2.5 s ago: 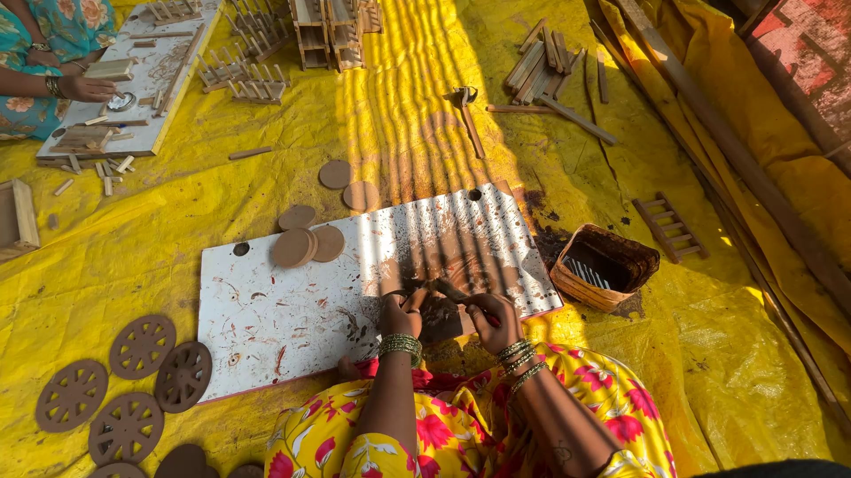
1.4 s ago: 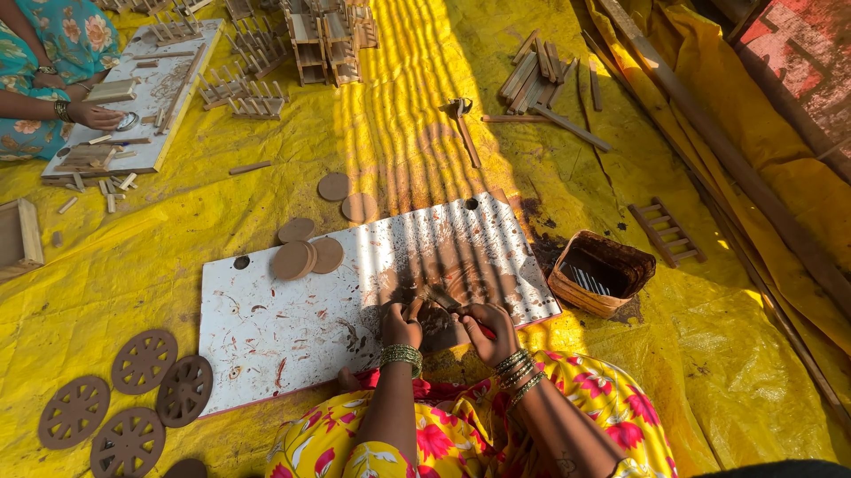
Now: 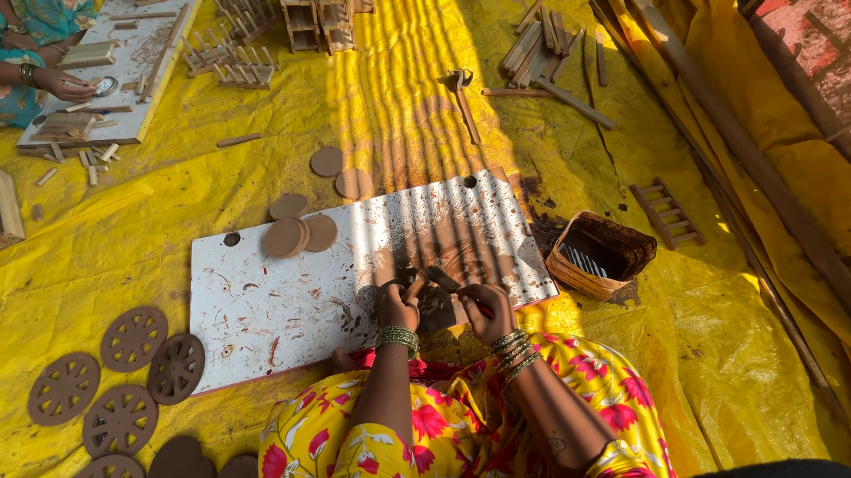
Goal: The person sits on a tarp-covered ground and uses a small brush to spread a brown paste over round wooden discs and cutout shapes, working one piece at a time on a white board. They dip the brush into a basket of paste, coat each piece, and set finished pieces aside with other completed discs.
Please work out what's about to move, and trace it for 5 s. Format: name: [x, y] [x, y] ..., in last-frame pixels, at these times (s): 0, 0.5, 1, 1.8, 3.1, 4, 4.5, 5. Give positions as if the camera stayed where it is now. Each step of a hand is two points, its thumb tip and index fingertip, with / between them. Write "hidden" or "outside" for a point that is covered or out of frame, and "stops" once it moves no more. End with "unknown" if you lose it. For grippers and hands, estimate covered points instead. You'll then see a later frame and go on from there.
red-handled paintbrush: [459, 291] [452, 306] [453, 293] [454, 296] [446, 290] [437, 305] [442, 294] [468, 281]
round wooden disc: [414, 287] [409, 286] [410, 284] [407, 288] [397, 292] [388, 298] [388, 297] [394, 291]
left hand: [413, 297]/[399, 288] [406, 297]/[383, 277] [416, 294]/[401, 286] [411, 293]/[402, 291] [393, 288]/[389, 282] [372, 288]/[371, 289] [373, 288]/[372, 292] [380, 279]/[379, 265]
right hand: [468, 297]/[462, 294] [452, 311]/[453, 309] [461, 298]/[456, 295] [461, 305]/[466, 302] [450, 295]/[445, 291] [439, 307]/[433, 299] [451, 305]/[444, 297] [474, 282]/[474, 293]

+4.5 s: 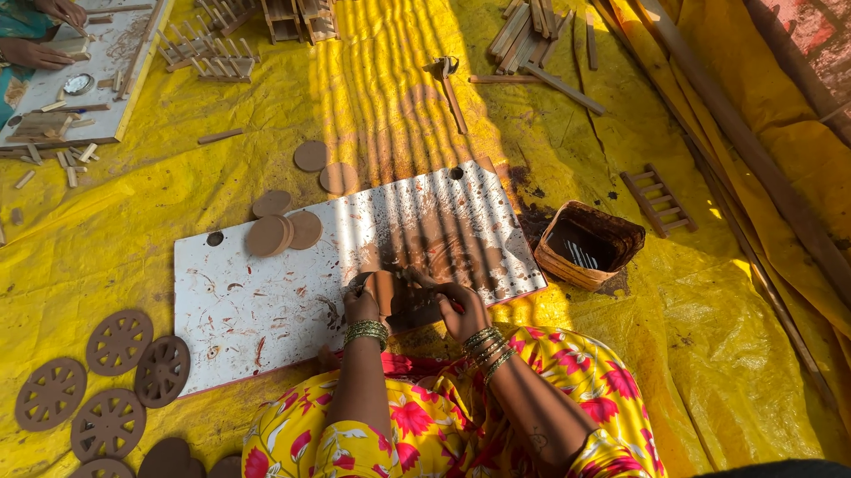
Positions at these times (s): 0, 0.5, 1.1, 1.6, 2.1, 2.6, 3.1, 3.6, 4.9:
red-handled paintbrush: [433, 287] [460, 273] [420, 303] [404, 303] [413, 298] [418, 293] [417, 297] [427, 300] [435, 305]
left hand: [365, 282]/[364, 286] [370, 274]/[370, 260] [359, 279]/[369, 274] [362, 284]/[366, 276] [368, 280]/[368, 268] [377, 283]/[375, 269] [364, 269]/[365, 255] [379, 270]/[380, 257] [380, 280]/[386, 263]
right hand: [442, 299]/[435, 290] [466, 275]/[466, 285] [425, 303]/[415, 300] [427, 292]/[421, 300] [417, 300]/[410, 296] [430, 291]/[420, 289] [432, 292]/[429, 296] [441, 289]/[432, 294] [450, 299]/[444, 303]

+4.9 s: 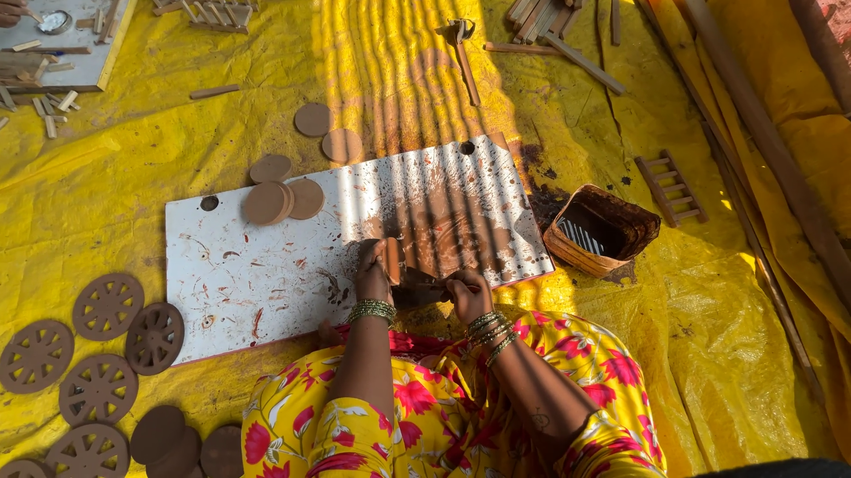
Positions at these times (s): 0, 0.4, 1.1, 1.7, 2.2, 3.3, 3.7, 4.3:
left hand: [379, 254]/[385, 237] [376, 255]/[386, 237] [377, 253]/[382, 234] [368, 256]/[368, 238] [363, 253]/[364, 238] [368, 250]/[371, 242] [365, 253]/[362, 244] [357, 259]/[357, 254]
right hand: [449, 277]/[443, 280] [448, 278]/[436, 280] [450, 273]/[441, 274] [448, 277]/[443, 278] [440, 272]/[432, 272] [439, 279]/[432, 279] [432, 302]/[427, 299] [444, 293]/[438, 286]

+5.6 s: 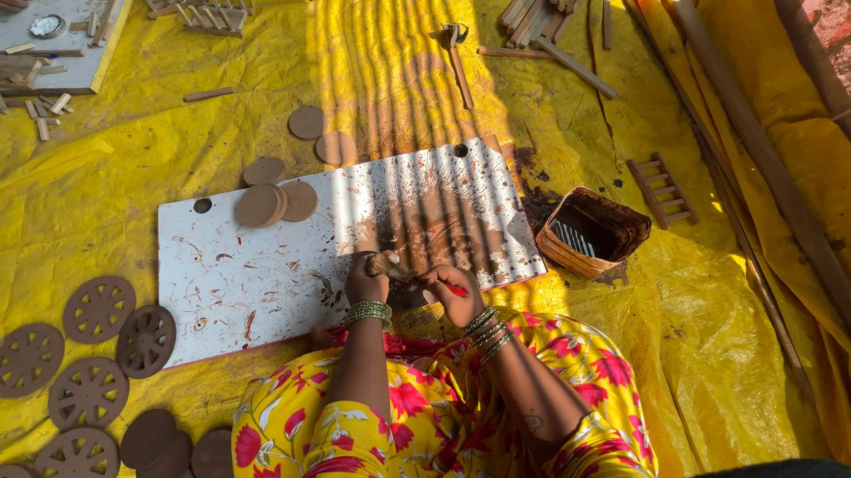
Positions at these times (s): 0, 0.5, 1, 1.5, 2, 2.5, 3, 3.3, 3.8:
red-handled paintbrush: [419, 278] [442, 266] [428, 278] [442, 282] [486, 276] [505, 281] [456, 298] [472, 283] [450, 324]
round wooden disc: [376, 266] [384, 262] [373, 238] [399, 244] [412, 246] [414, 236] [414, 235] [430, 242] [383, 230]
left hand: [378, 274]/[376, 260] [386, 262]/[369, 254] [333, 238]/[370, 220] [369, 243]/[392, 217] [383, 239]/[408, 223] [384, 233]/[414, 229] [392, 240]/[423, 233] [404, 247]/[435, 241] [355, 244]/[389, 224]
right hand: [430, 279]/[426, 283] [451, 266]/[450, 264] [444, 289]/[442, 283] [461, 298]/[453, 288] [500, 288]/[492, 278] [522, 295]/[513, 288] [476, 320]/[465, 306] [487, 304]/[481, 292] [472, 352]/[464, 337]

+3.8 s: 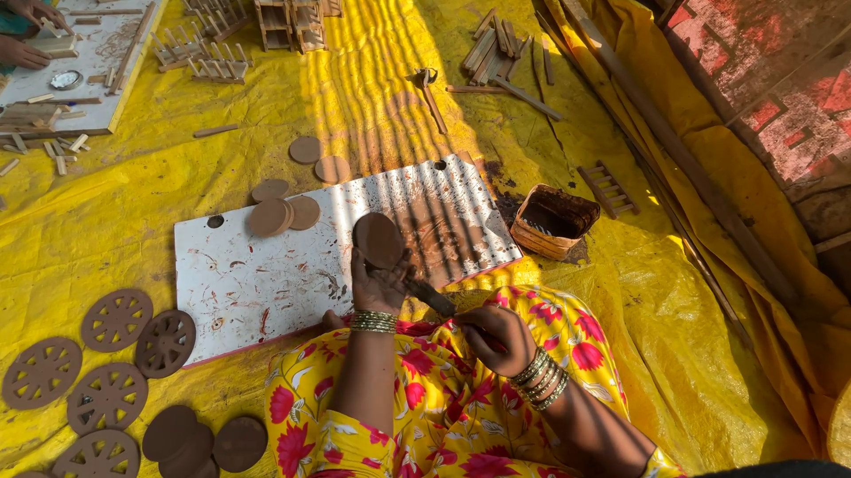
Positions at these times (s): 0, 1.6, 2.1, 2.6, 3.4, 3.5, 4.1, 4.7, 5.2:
red-handled paintbrush: [445, 308] [608, 318] [674, 328] [593, 209] [560, 241] [560, 252] [556, 250] [558, 240] [557, 235]
round wooden disc: [378, 239] outside hidden hidden hidden hidden hidden hidden hidden
round wooden disc: [267, 218] [267, 218] [267, 218] [267, 218] [267, 218] [267, 218] [246, 230] [327, 232] [363, 258]
left hand: [354, 250]/[382, 236] outside unknown
right hand: [467, 330]/[459, 318] [648, 354]/[631, 324] [703, 351]/[692, 321] [605, 215]/[604, 215] [560, 247]/[564, 246] [560, 250]/[564, 250] [557, 251]/[559, 250] [559, 239]/[563, 238] [558, 240]/[564, 241]

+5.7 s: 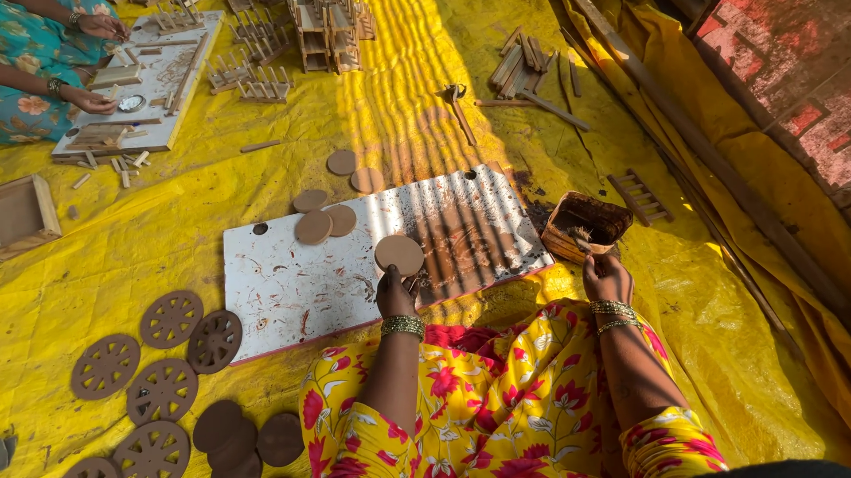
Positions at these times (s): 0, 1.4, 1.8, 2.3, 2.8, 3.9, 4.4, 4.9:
red-handled paintbrush: [586, 248] [595, 242] [564, 233] [482, 272] [450, 312] [466, 301] [468, 294] [463, 280]
round wooden disc: [399, 255] [412, 281] [410, 281] [419, 279] [422, 280] [434, 281] [437, 285] [425, 271]
left hand: [389, 262]/[395, 261] [404, 290]/[394, 283] [400, 287]/[390, 285] [397, 291]/[396, 296] [391, 289]/[404, 297] [400, 289]/[412, 299] [413, 295]/[419, 303] [412, 296]/[406, 293]
right hand: [587, 257]/[593, 256] [624, 256]/[611, 249] [590, 247]/[577, 250] [520, 270]/[503, 278] [465, 311]/[460, 310] [474, 295]/[468, 299] [483, 290]/[478, 296] [478, 288]/[472, 289]

